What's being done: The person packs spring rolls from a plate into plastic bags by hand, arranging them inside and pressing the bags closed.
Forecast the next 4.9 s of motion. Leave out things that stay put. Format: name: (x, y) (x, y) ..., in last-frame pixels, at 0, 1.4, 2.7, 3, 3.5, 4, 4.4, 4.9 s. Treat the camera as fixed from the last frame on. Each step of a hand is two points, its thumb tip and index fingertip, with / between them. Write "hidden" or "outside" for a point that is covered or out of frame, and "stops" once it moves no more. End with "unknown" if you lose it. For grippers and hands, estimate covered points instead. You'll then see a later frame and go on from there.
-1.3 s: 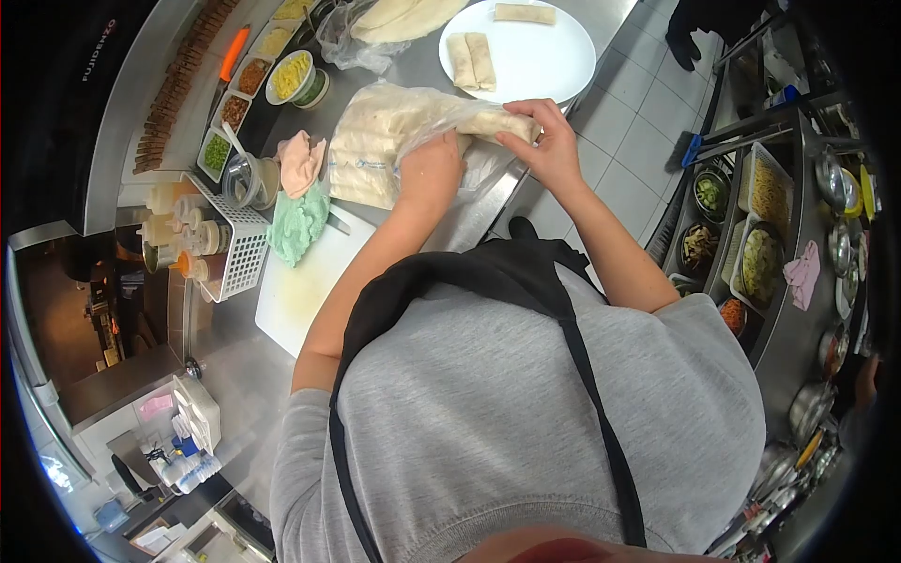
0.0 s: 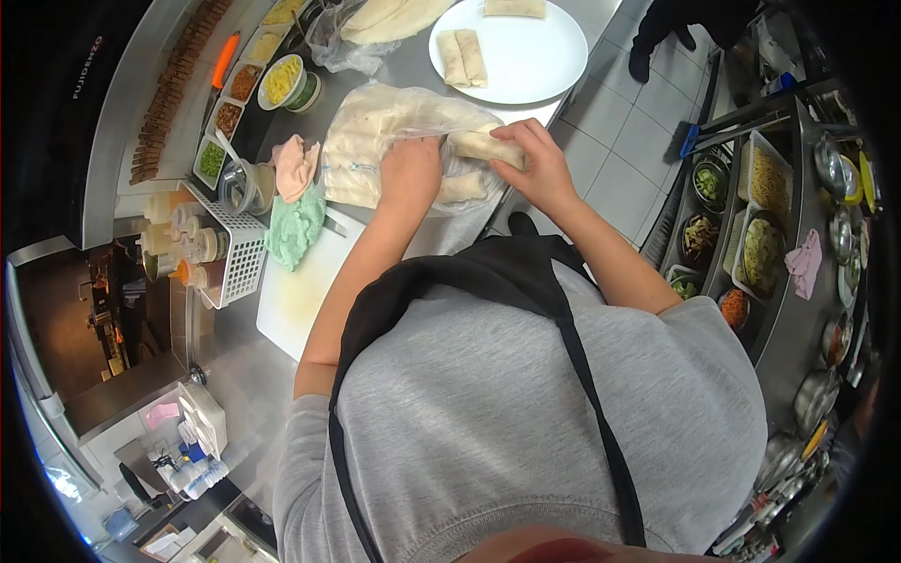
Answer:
spring roll: (489, 146) (447, 153) hidden hidden hidden hidden hidden hidden
left hand: (432, 156)/(426, 143) (411, 199)/(426, 185) (427, 216)/(423, 198) (409, 227)/(407, 214) (409, 224)/(408, 214) (418, 220)/(416, 197) (449, 199)/(444, 178) (478, 170)/(472, 139)
right hand: (498, 162)/(497, 134) (448, 165)/(443, 146) (447, 186)/(442, 163) (473, 214)/(467, 192) (463, 201)/(464, 182) (452, 210)/(458, 197) (513, 10)/outside (498, 167)/(483, 108)

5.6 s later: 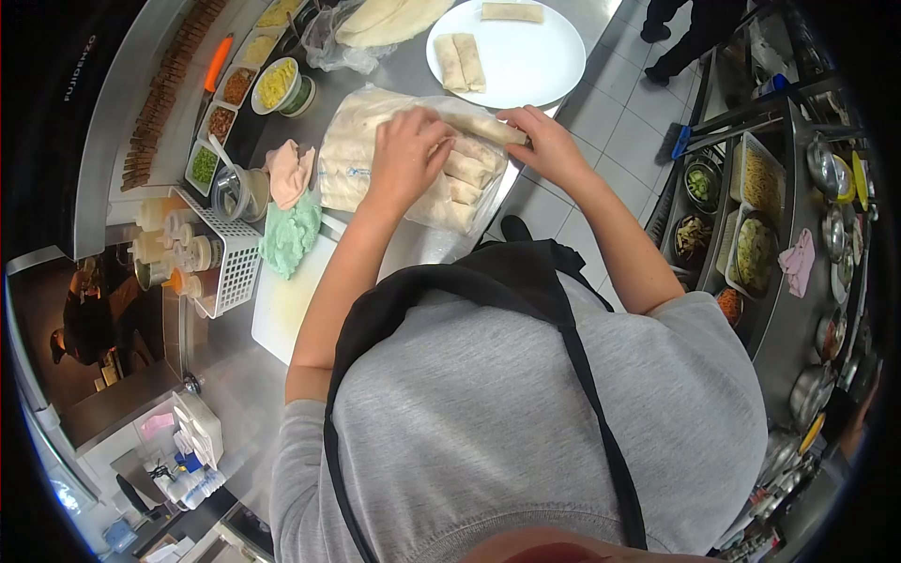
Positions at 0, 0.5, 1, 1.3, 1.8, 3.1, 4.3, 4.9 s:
pair of spring rolls: (459, 62) (459, 62) (459, 62) (459, 62) (459, 62) (459, 62) (454, 67) (463, 175)
spring roll: (493, 129) (481, 124) (491, 121) (499, 114) (505, 112) (459, 137) (448, 142) (448, 142)
left hand: (456, 154)/(454, 135) (429, 125)/(448, 109) (459, 150)/(471, 137) (465, 151)/(486, 136) (464, 149)/(476, 127) (408, 174)/(434, 124) (396, 171)/(416, 128) (399, 178)/(426, 126)
right hand: (509, 151)/(500, 118) (502, 141)/(496, 124) (489, 137)/(499, 116) (498, 129)/(511, 112) (500, 127)/(512, 109) (473, 159)/(469, 140) (445, 75)/(440, 40) (491, 200)/(453, 161)

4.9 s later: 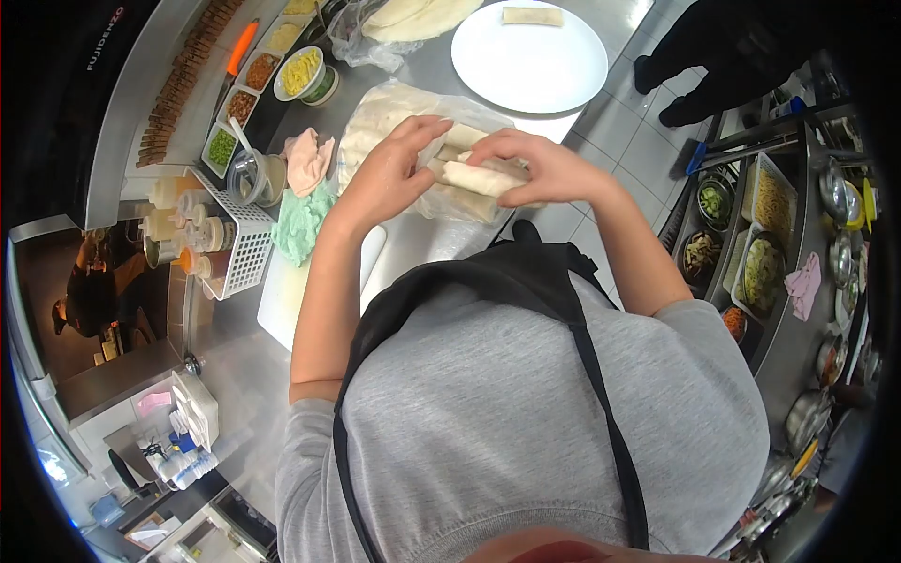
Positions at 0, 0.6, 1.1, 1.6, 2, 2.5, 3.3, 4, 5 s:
clear plastic bag of spring rolls: (425, 151) (431, 150) (428, 147) (425, 153) (425, 151) (430, 152) (427, 158) (409, 193) (394, 195)
pair of spring rolls: (483, 175) (471, 154) (471, 154) hidden hidden hidden hidden hidden hidden
spring roll: (532, 17) (532, 17) (530, 17) (475, 140) hidden hidden hidden hidden hidden
left hand: (420, 173)/(451, 123) (424, 186)/(457, 134) (418, 179)/(450, 129) (436, 151)/(464, 101) (459, 144)/(493, 96) (477, 182)/(521, 148) (473, 233)/(471, 222) (437, 246)/(424, 217) (446, 235)/(438, 234)
right hand: (509, 202)/(474, 160) (504, 109)/(497, 101) (544, 28)/(541, 9) (487, 166)/(478, 138) (485, 141)/(480, 117) (504, 133)/(506, 125) (536, 127)/(538, 118) (545, 203)/(549, 195) (393, 155)/(381, 124)

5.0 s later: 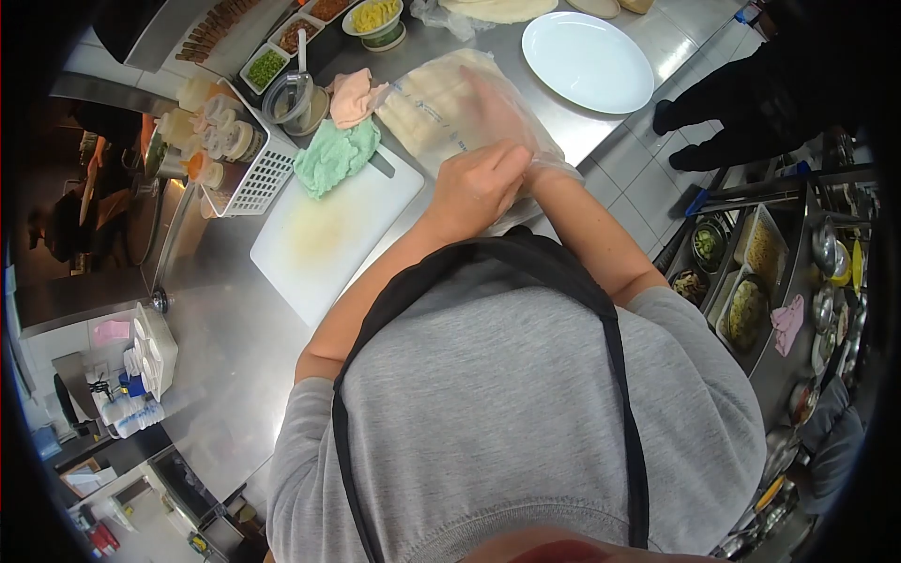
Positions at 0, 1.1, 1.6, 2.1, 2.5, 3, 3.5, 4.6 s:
left hand: (520, 171)/(517, 165) (502, 132)/(505, 122) (530, 202)/(525, 196) (527, 207)/(527, 195) (496, 226)/(498, 191) (456, 241)/(461, 232) (428, 232)/(425, 231) (503, 212)/(500, 208)
right hand: (466, 100)/(462, 70) (530, 180)/(530, 154) (523, 193)/(519, 160) (514, 208)/(513, 171) (565, 190)/(558, 171) (577, 191)/(584, 173) (560, 202)/(577, 163) (456, 133)/(446, 99)

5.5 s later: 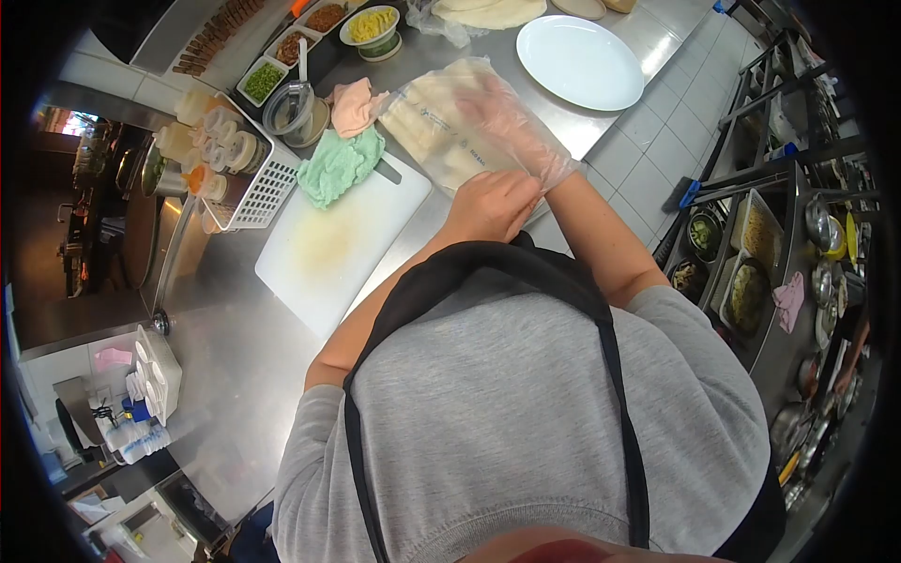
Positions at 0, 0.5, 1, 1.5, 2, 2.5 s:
left hand: (539, 198)/(532, 194) (537, 215)/(539, 198) (481, 244)/(493, 231) (472, 247)/(472, 233) (497, 237)/(493, 226) (498, 227)/(502, 215)
right hand: (464, 107)/(461, 93) (482, 130)/(472, 100) (572, 171)/(580, 157) (571, 191)/(567, 183) (537, 222)/(542, 196) (578, 157)/(578, 161)

